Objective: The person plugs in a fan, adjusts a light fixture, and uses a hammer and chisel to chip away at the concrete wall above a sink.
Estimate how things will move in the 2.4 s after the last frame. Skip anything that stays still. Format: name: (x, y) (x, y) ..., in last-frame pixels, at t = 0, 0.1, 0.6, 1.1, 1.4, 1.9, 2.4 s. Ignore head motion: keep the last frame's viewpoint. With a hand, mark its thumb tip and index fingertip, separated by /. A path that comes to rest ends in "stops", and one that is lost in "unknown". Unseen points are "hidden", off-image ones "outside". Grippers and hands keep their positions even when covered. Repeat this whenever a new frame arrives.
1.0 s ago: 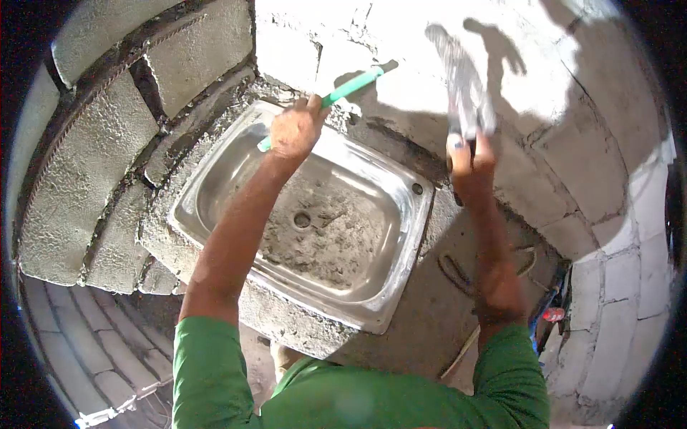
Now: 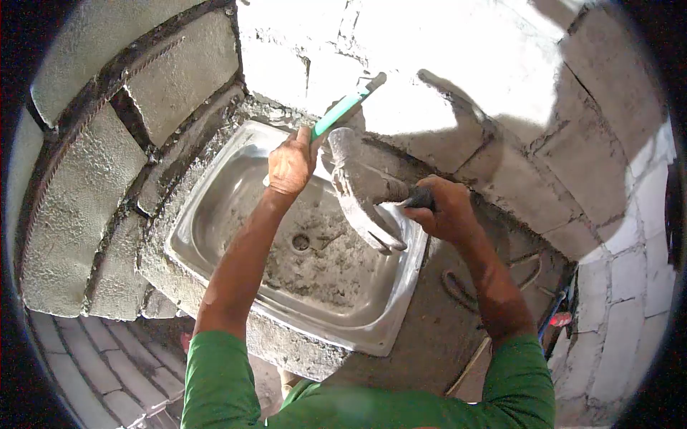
green-handled chisel: (326, 122) (327, 122) (348, 102) (313, 111) (330, 99) (342, 90) (357, 86)
claw hammer with black grip: (384, 190) (386, 191) (377, 175) (442, 94) (467, 95) (438, 98) (476, 107)
left hand: (317, 141)/(308, 136) (317, 141)/(308, 137) (317, 145)/(311, 138) (320, 121)/(313, 136) (332, 110)/(314, 115) (342, 104)/(323, 101) (342, 98)/(335, 96)
right hand: (402, 215)/(416, 191) (401, 217)/(416, 192) (396, 180)/(420, 168) (445, 119)/(443, 125) (473, 119)/(459, 133) (437, 126)/(437, 131) (461, 146)/(464, 139)

